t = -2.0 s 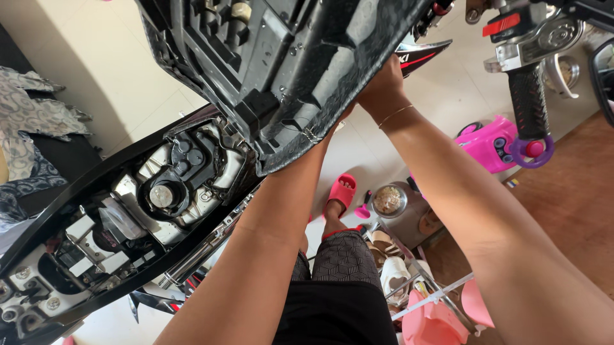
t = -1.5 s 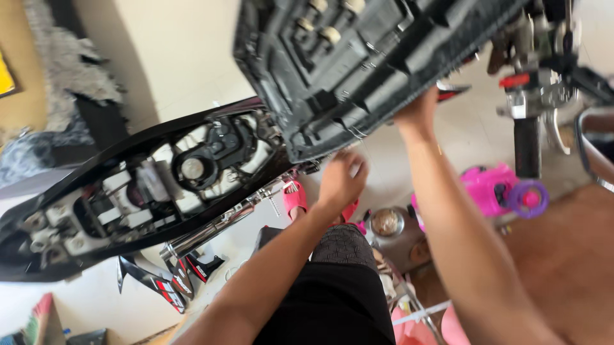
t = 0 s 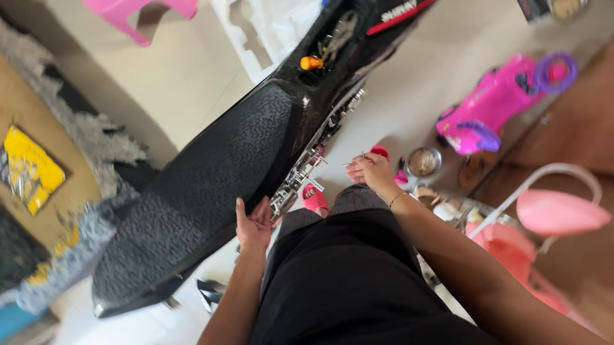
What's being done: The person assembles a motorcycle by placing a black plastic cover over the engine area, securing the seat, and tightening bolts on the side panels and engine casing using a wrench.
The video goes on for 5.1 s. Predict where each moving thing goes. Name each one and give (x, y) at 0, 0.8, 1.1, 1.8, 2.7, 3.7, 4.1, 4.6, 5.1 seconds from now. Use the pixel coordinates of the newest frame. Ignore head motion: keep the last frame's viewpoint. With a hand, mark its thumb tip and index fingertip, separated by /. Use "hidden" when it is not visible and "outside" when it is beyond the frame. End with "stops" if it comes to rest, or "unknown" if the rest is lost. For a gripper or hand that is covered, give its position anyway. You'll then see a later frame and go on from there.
black motorcycle seat: (197, 196) (280, 155) stops
silver L-shaped hex key: (351, 164) hidden hidden hidden hidden (345, 112) (344, 109) stops
left hand: (237, 201)/(259, 201) (325, 196)/(326, 199) (342, 189)/(342, 193) (384, 219)/(383, 218) (328, 212)/(327, 213) (336, 152)/(326, 144) (341, 132)/(334, 127) (340, 133)/(333, 128) (349, 136)/(337, 124)
right hand: (360, 159)/(354, 163) (395, 235)/(394, 239) (418, 258)/(411, 265) (408, 264)/(413, 275) (382, 193)/(390, 191) (347, 113)/(346, 112) (344, 112)/(345, 115) stops

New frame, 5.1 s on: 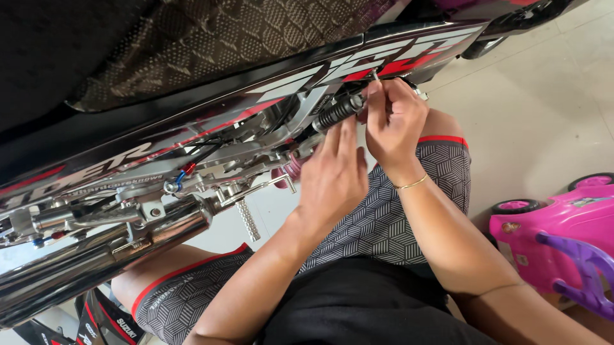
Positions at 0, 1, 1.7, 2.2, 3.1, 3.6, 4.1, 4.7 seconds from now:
left hand: (360, 157)/(346, 110) (376, 162)/(355, 111) (372, 162)/(347, 113) (397, 160)/(359, 100) (391, 77)/(379, 87) (384, 80)/(390, 88) (359, 99)/(376, 89) (340, 113)/(360, 92)
right hand: (374, 82)/(369, 97) (357, 99)/(369, 96) (352, 108)/(356, 97) (349, 113)/(356, 101) (392, 99)/(387, 88) (395, 82)/(387, 92) (377, 94)/(372, 82) (352, 111)/(349, 99)

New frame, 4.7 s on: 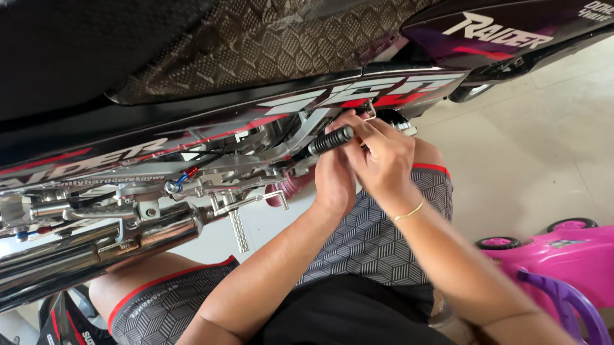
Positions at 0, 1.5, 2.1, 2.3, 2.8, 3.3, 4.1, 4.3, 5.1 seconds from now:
left hand: (336, 133)/(356, 116) (370, 142)/(357, 118) (358, 132)/(358, 110) (358, 139)/(348, 115) (357, 157)/(328, 120) (381, 137)/(366, 113) (349, 138)/(353, 117) (348, 134)/(349, 114) (369, 123)/(370, 111)
right hand: (347, 131)/(345, 120) (395, 110)/(392, 113) (361, 124)/(356, 110) (358, 122)/(354, 117) (351, 130)/(345, 117) (386, 125)/(359, 136) (362, 119)/(358, 104) (376, 111)/(371, 117) (372, 117)/(371, 108)

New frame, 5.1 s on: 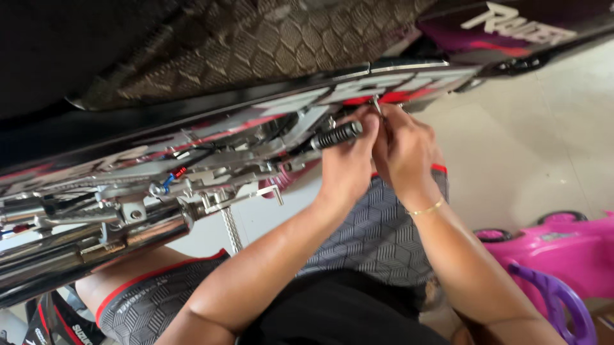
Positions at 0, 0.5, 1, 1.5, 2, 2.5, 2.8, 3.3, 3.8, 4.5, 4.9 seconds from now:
silver L-shaped hex key: (378, 108) (374, 111) (376, 108) (372, 111) (373, 110) (368, 113) (374, 113) (373, 113) (376, 114) (365, 117) (366, 116)
kick-start lever with black rubber grip: (332, 136) (332, 136) (332, 136) (332, 136) (332, 136) (326, 147) (291, 159) (333, 145) (345, 157) (334, 149) (291, 200)
left hand: (370, 124)/(371, 111) (365, 126)/(365, 115) (359, 134)/(360, 117) (350, 138)/(353, 117) (388, 164)/(370, 131) (342, 165)/(326, 137) (319, 157)/(302, 154) (377, 157)/(337, 129) (371, 150)/(352, 150) (360, 148)/(342, 136) (358, 261)/(334, 261)
right hand: (374, 118)/(374, 108) (386, 116)/(373, 114) (384, 115)/(381, 106) (373, 118)/(385, 107) (371, 127)/(361, 109) (364, 112)/(361, 114) (369, 115)/(382, 121) (368, 111)/(360, 131) (374, 111)/(363, 128) (371, 111)/(355, 122) (367, 111)/(362, 130)

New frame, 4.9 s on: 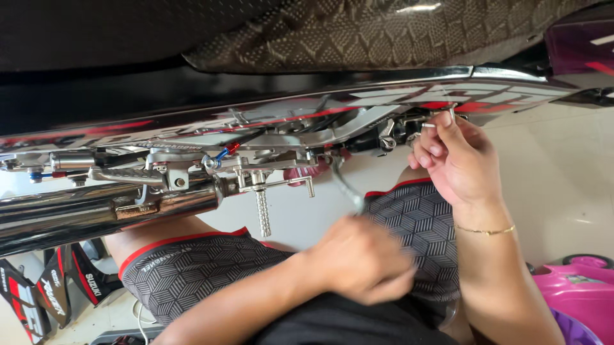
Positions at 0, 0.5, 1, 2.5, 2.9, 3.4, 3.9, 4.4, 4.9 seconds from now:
silver L-shaped hex key: (443, 120) (449, 122) (453, 117) (459, 112) (456, 124) (449, 113) (490, 112) (437, 164) (447, 115)
kick-start lever with black rubber grip: (353, 196) (341, 282) stops
left hand: (412, 273)/(384, 267) (375, 165)/(380, 151) (464, 132)/(448, 126) (413, 108)/(458, 127) (424, 124)/(462, 116) (453, 124)/(459, 124) (447, 118)/(461, 121) (422, 126)/(445, 128) (446, 123)/(453, 120)
right hand: (447, 115)/(434, 134) (429, 123)/(430, 128) (420, 137)/(421, 134) (436, 124)/(424, 122) (406, 142)/(408, 141) (433, 143)/(440, 140) (497, 111)/(478, 122) (426, 161)/(422, 154) (466, 129)/(450, 138)

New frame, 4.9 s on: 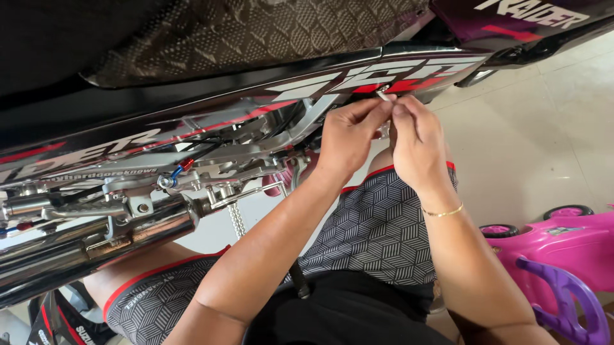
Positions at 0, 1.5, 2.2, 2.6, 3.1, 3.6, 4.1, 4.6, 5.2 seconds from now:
silver L-shaped hex key: (385, 98) (394, 114) (398, 122) (398, 120) (396, 120) (401, 122) (397, 118) (402, 126) (400, 122)
left hand: (385, 105)/(393, 101) (383, 95)/(397, 98) (393, 94)/(403, 104) (392, 97)/(406, 99) (390, 97)/(405, 97) (392, 93)/(404, 107) (384, 94)/(401, 108) (393, 98)/(404, 108) (394, 97)/(397, 109)
right hand: (402, 107)/(392, 118) (408, 119)/(400, 140) (392, 130)/(394, 144) (402, 137)/(407, 137) (401, 136)/(398, 129) (417, 126)/(393, 139) (409, 121)/(400, 136) (426, 127)/(411, 134) (396, 126)/(401, 125)

